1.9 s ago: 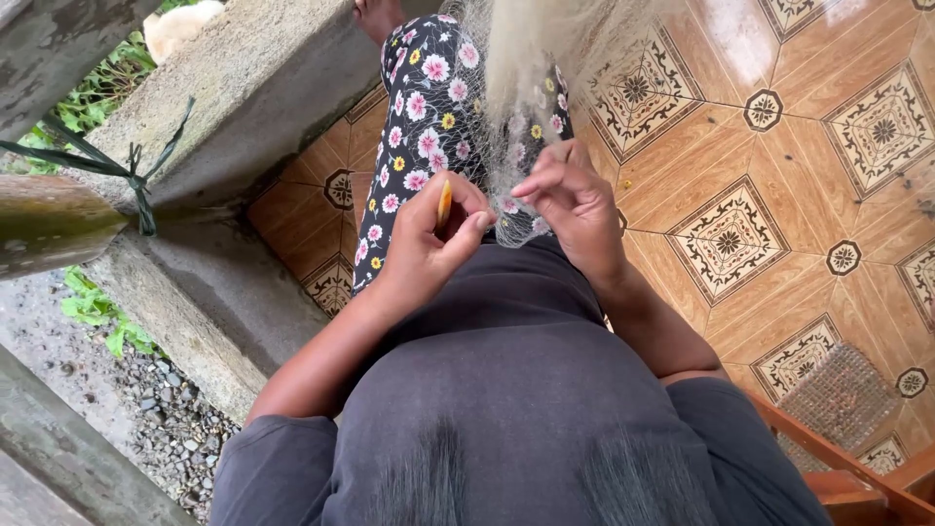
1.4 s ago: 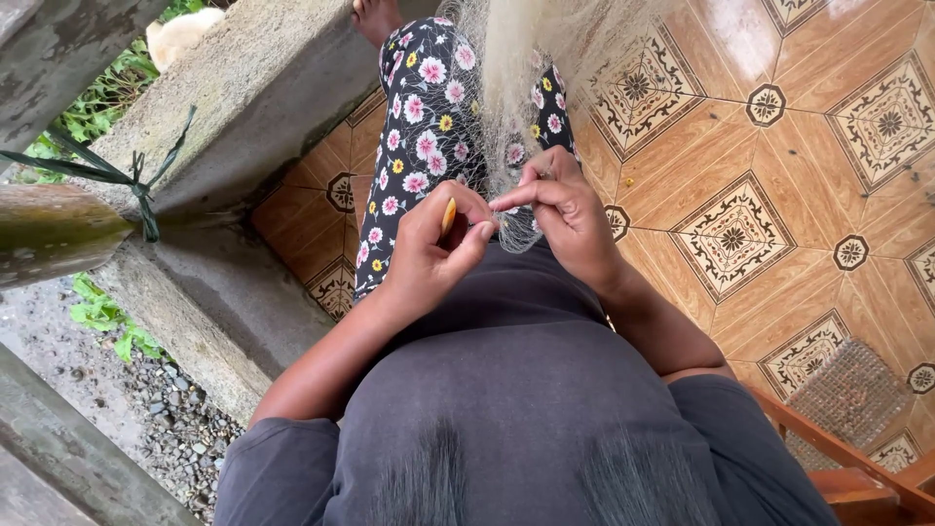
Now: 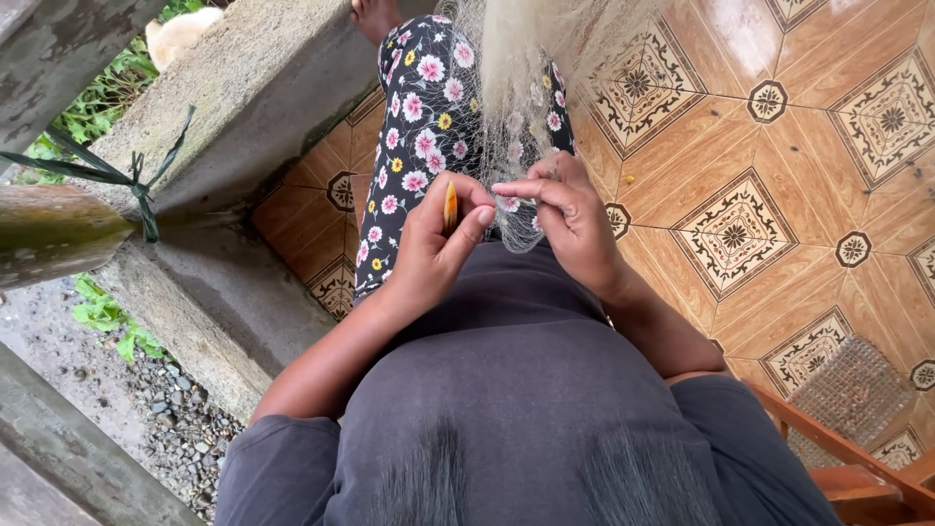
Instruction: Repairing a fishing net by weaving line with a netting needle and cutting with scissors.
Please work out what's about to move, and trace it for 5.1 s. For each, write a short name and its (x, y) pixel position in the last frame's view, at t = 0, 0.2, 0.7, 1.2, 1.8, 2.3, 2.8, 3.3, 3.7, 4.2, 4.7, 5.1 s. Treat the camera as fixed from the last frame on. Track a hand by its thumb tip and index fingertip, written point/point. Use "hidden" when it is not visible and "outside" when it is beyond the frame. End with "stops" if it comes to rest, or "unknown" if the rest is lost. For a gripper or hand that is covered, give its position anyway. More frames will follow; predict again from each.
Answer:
yellow netting needle: (451, 206) (451, 211) (455, 220) (449, 219) (423, 216) (410, 220) (397, 184) (473, 224) (472, 232) (475, 227) (526, 225) (532, 227)
translucent white fishing net: (517, 95) (516, 93) (520, 94) (517, 93) (519, 95) (519, 93) (521, 90) (543, 76) (538, 81) stops
left hand: (490, 209)/(490, 202) (491, 209)/(491, 204) (495, 216)/(497, 208) (492, 214)/(494, 209) (460, 207)/(460, 207) (450, 210)/(450, 207) (429, 179)/(448, 174) (490, 229)/(502, 192) (496, 229)/(495, 222) (501, 227)/(498, 220) (537, 226)/(539, 213) (554, 233)/(560, 216)
right hand: (537, 196)/(498, 186) (531, 206)/(496, 193) (533, 199)/(506, 188) (521, 198)/(509, 191) (529, 193)/(510, 188) (538, 181)/(523, 184) (544, 187)/(540, 194) (561, 210)/(557, 210) (559, 218)/(555, 213) (547, 224)/(547, 221) (525, 234)/(541, 234) (523, 242)/(529, 231)

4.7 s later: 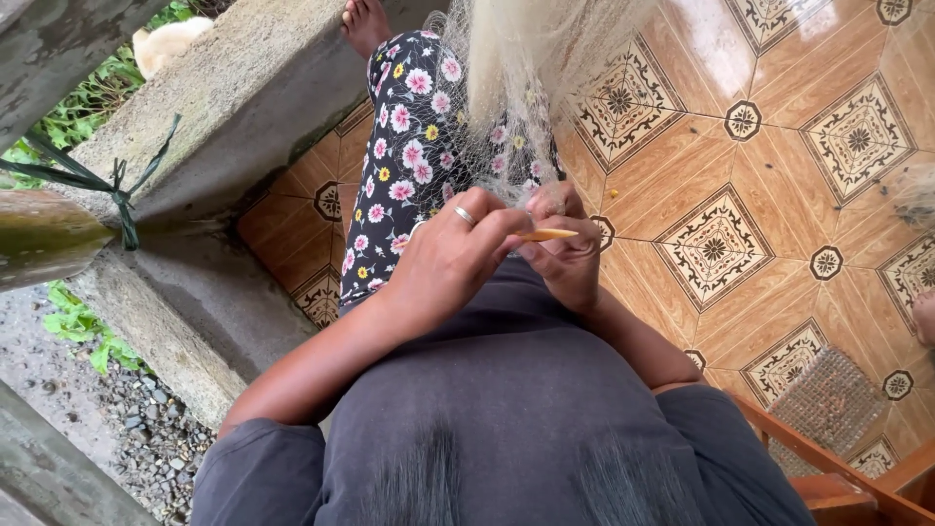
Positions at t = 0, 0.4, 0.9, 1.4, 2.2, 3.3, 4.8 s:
yellow netting needle: (511, 235) (518, 236) (548, 311) (519, 319) (477, 234) (493, 265) (467, 295)
left hand: (522, 236)/(524, 223) (538, 242)/(544, 227) (560, 358)/(570, 364) (515, 327)/(537, 309) (520, 263)/(494, 228) (509, 288)/(501, 271) (527, 309)/(522, 298)
right hand: (511, 244)/(527, 244) (509, 252)/(515, 241) (513, 219)/(507, 217) (515, 222)/(507, 218) (507, 228)/(512, 226) (520, 211)/(514, 211) (533, 199)/(532, 206)

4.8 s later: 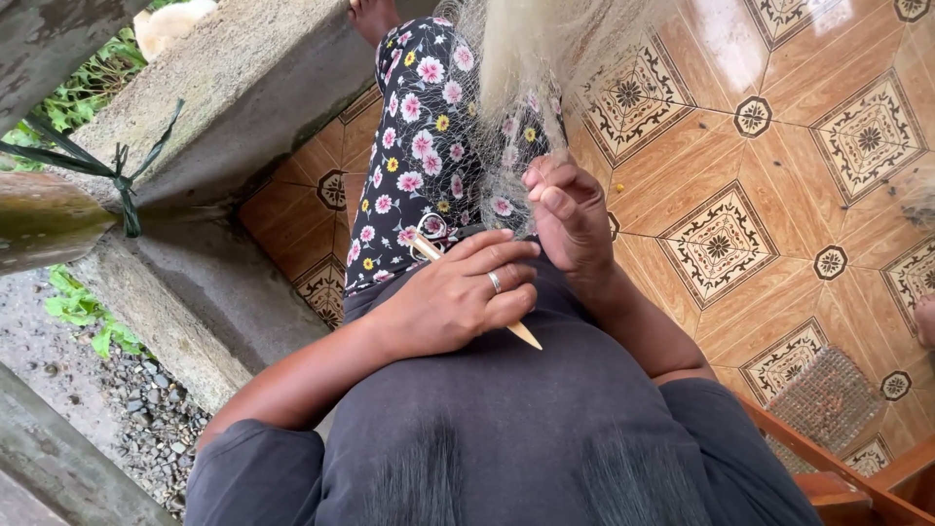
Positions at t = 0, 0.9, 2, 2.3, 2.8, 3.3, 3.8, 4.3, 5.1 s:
yellow netting needle: (476, 289) (482, 304) (435, 239) (436, 238) (434, 249) (438, 238) (443, 252) (455, 258) (449, 244)
left hand: (537, 305)/(532, 294) (528, 316)/(528, 312) (494, 238)/(507, 223) (495, 236)/(498, 221) (499, 238)/(511, 233) (505, 227)/(503, 232) (507, 240)/(502, 248) (520, 238)/(508, 255) (512, 227)/(503, 239)
right hand: (544, 193)/(543, 199) (538, 198)/(539, 205) (528, 263)/(521, 260) (531, 262)/(524, 261) (528, 262)/(522, 260) (527, 268)/(520, 261) (522, 229)/(517, 224) (521, 228)/(521, 223) (539, 210)/(512, 209)

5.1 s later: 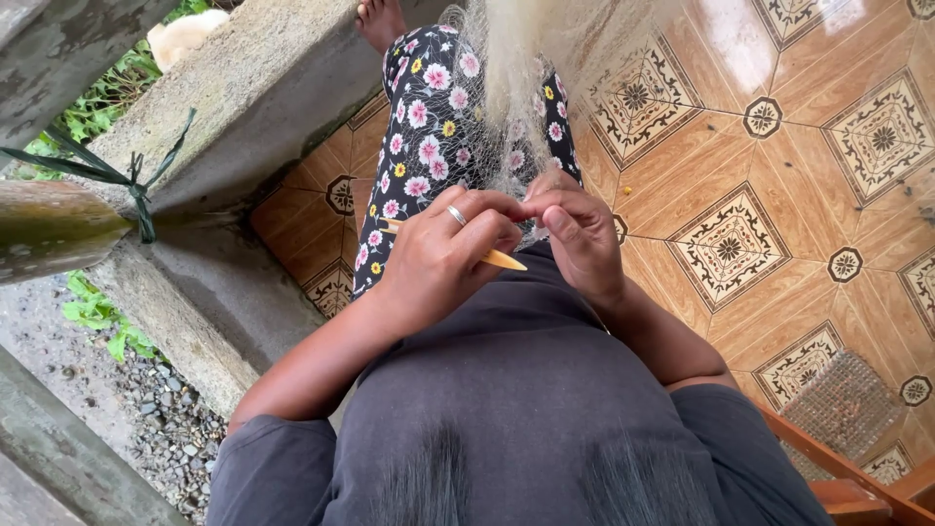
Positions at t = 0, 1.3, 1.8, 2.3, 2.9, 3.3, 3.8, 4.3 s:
yellow netting needle: (456, 245) (455, 214) (451, 206) (443, 191) (430, 202) (421, 268) (431, 302) (500, 297)
left hand: (518, 228)/(509, 241) (509, 227)/(498, 182) (493, 207)/(483, 206) (482, 187)/(473, 189) (448, 212)/(461, 150) (464, 276)/(445, 204) (487, 316)/(474, 311) (556, 325)/(541, 321)
right hand: (545, 212)/(517, 212) (524, 208)/(520, 208) (518, 202)/(513, 201) (509, 209)/(505, 209) (516, 200)/(513, 200) (536, 177)/(531, 179) (539, 162)/(537, 166) (522, 179)/(517, 181)

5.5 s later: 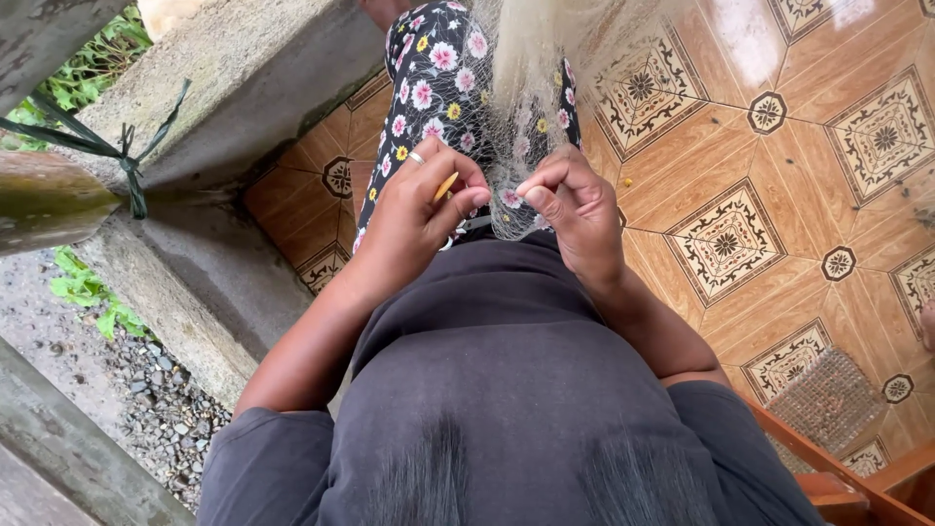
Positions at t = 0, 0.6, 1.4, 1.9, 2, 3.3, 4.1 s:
yellow netting needle: (443, 188) (439, 180) (478, 214) (480, 222) (480, 222) (545, 208) (631, 104)
translucent white fishing net: (526, 88) (520, 83) (536, 77) (538, 83) (539, 83) (547, 47) outside
left hand: (488, 191)/(480, 190) (478, 178)/(465, 179) (479, 223)/(501, 192) (494, 229)/(497, 216) (494, 228)/(497, 217) (552, 220)/(561, 191) (635, 108)/(615, 92)
right hand: (528, 188)/(524, 191) (518, 199)/(515, 202) (536, 206)/(533, 205) (533, 216)/(532, 214) (532, 218)/(532, 215) (533, 220)/(530, 208) (539, 178)/(537, 151)

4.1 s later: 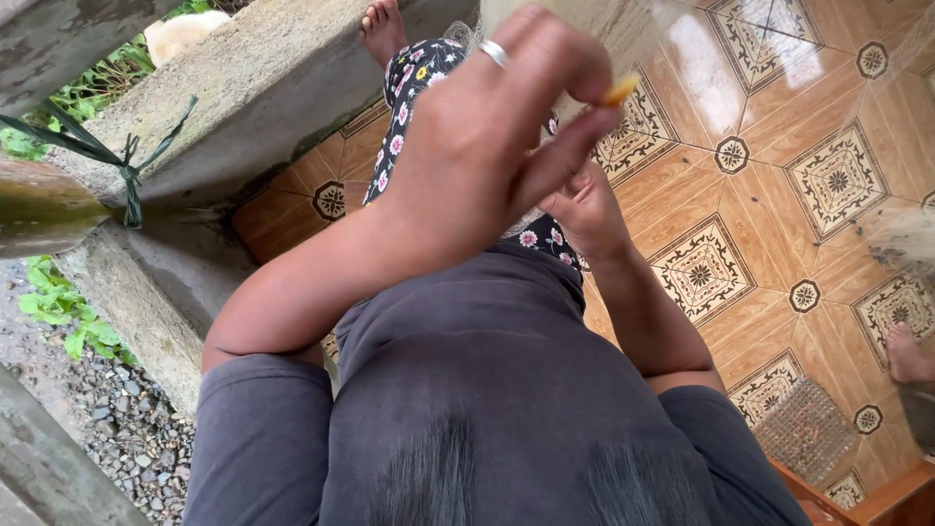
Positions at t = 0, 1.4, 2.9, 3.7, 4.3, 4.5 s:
yellow netting needle: (606, 99) (418, 209) (316, 106) (438, 220) (482, 211) (496, 218)
translucent white fishing net: (606, 37) (519, 109) (511, 117) (515, 117) (518, 113) (522, 109)
left hand: (609, 103)/(593, 90) (475, 200)/(468, 217) (279, 125)/(259, 113) (468, 214)/(496, 208) (479, 209)/(488, 206) (492, 216)/(504, 216)
right hand: (526, 190)/(525, 165) (509, 212)/(519, 218) (527, 212)/(527, 219) (533, 209)/(532, 216) (533, 204)/(527, 206) (529, 204)/(526, 209)

